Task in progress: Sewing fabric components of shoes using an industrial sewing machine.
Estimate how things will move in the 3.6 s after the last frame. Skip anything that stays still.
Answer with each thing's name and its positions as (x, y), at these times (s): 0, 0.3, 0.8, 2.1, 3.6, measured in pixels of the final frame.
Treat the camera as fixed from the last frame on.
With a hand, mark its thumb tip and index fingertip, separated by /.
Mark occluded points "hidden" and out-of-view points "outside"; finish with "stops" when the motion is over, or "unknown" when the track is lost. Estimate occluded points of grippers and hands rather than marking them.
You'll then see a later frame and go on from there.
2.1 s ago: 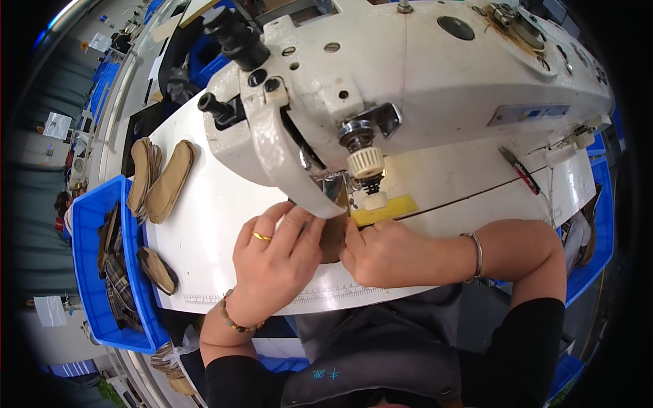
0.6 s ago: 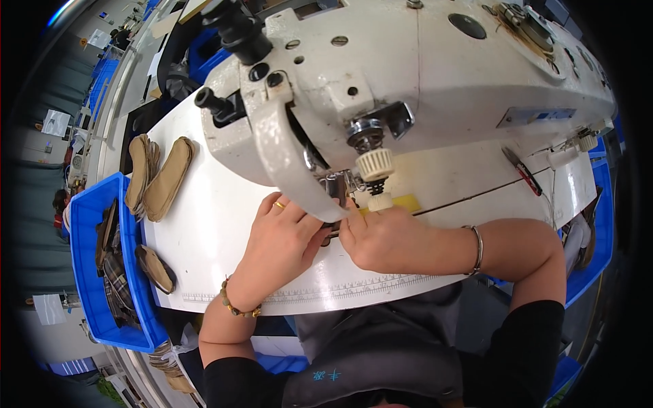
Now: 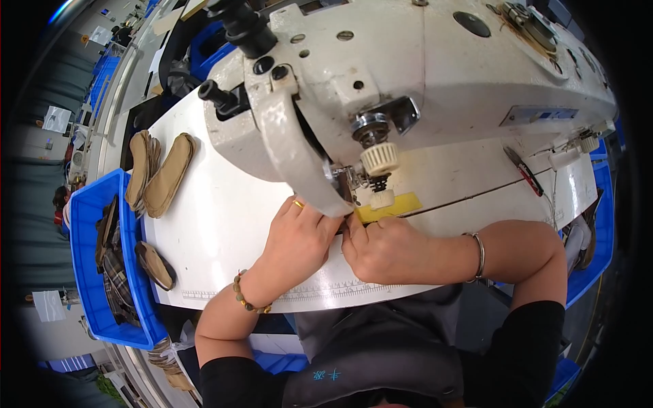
plaid fabric shoe upper with brown sole: (341, 190) (340, 189) (338, 188) (302, 154) (315, 179)
left hand: (328, 227)/(342, 205) (329, 202)/(340, 184) (328, 192)/(329, 177) (325, 185)/(328, 177) (328, 200)/(325, 186)
right hand: (364, 246)/(366, 232) (359, 230)/(364, 224) (352, 182)/(350, 175) (358, 183)/(351, 173) (360, 184)/(363, 189)

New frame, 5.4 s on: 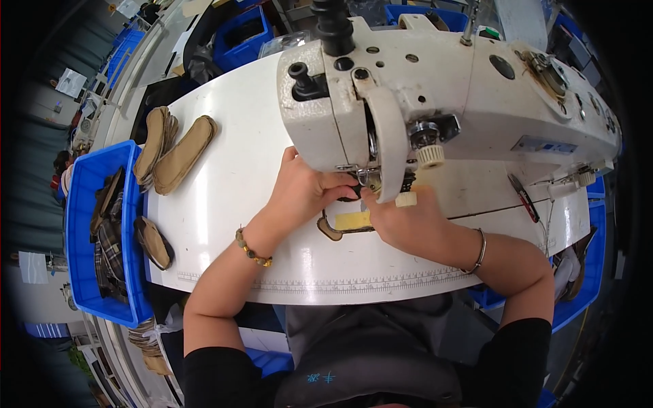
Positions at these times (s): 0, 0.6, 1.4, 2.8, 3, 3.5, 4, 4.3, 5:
plaid fabric shoe upper with brown sole: (347, 192) (348, 190) (350, 188) (268, 170) (270, 176) (269, 175) (274, 178) (275, 180) (281, 185)
left hand: (351, 197)/(350, 185) (347, 188)/(341, 181) (338, 179)/(334, 168) (348, 183)/(337, 157) (351, 180)/(339, 158) (345, 187)/(342, 168) (336, 205)/(349, 187) (341, 211)/(357, 194) (338, 212)/(355, 190)
right hand: (383, 211)/(372, 186) (379, 223)/(383, 222) (375, 222)/(375, 213) (372, 223)/(376, 220) (368, 231)/(373, 227) (365, 229)/(367, 223) (363, 233)/(369, 230) stops

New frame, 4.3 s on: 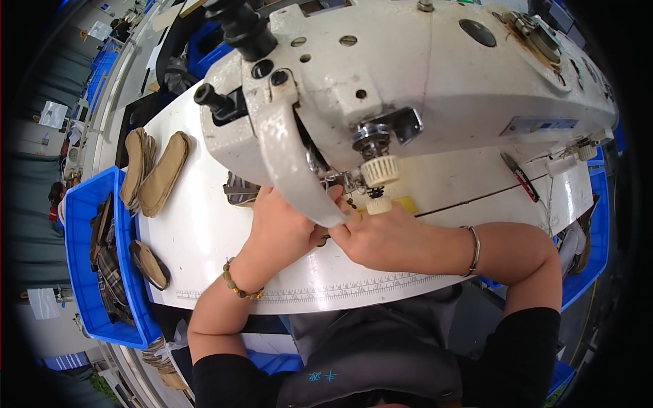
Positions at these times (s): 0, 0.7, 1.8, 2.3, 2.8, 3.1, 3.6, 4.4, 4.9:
plaid fabric shoe upper with brown sole: (251, 191) (258, 196) (254, 200) (250, 207) (253, 214) (246, 218) (248, 200) (255, 210) (324, 206)
right hand: (349, 234)/(354, 230) (351, 235)/(356, 231) (348, 230)/(353, 226) (347, 230)/(354, 229) (347, 224)/(353, 222) (351, 224)/(354, 215) (348, 232)/(351, 227) (349, 228)/(345, 214) (350, 221)/(346, 210)

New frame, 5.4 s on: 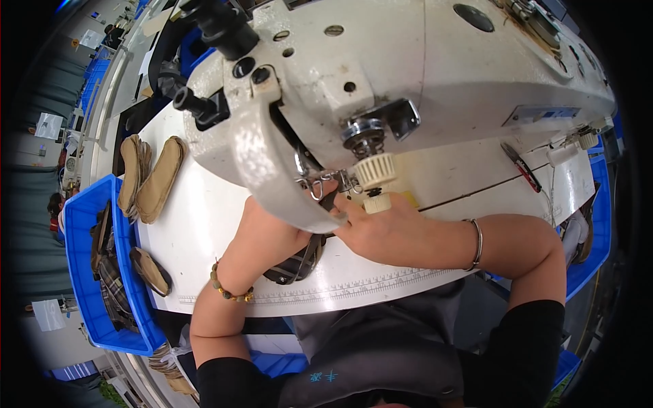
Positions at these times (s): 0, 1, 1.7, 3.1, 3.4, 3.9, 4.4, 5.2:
plaid fabric shoe upper with brown sole: (304, 251) (310, 235) (321, 236) (323, 233) (327, 234) (331, 221) (319, 202) (326, 185)
left hand: (312, 206)/(326, 189) (295, 193)/(306, 183) (310, 243)/(294, 249) (326, 225)/(328, 216) (339, 230)/(341, 220) (334, 220)/(337, 209) (332, 239)/(345, 224) (325, 213)/(332, 202)
right hand: (349, 230)/(351, 224) (350, 219)/(343, 208) (360, 285)/(359, 272) (354, 267)/(349, 246) (361, 269)/(358, 249) (364, 248)/(360, 229) (365, 266)/(361, 246) (365, 243)/(364, 229)

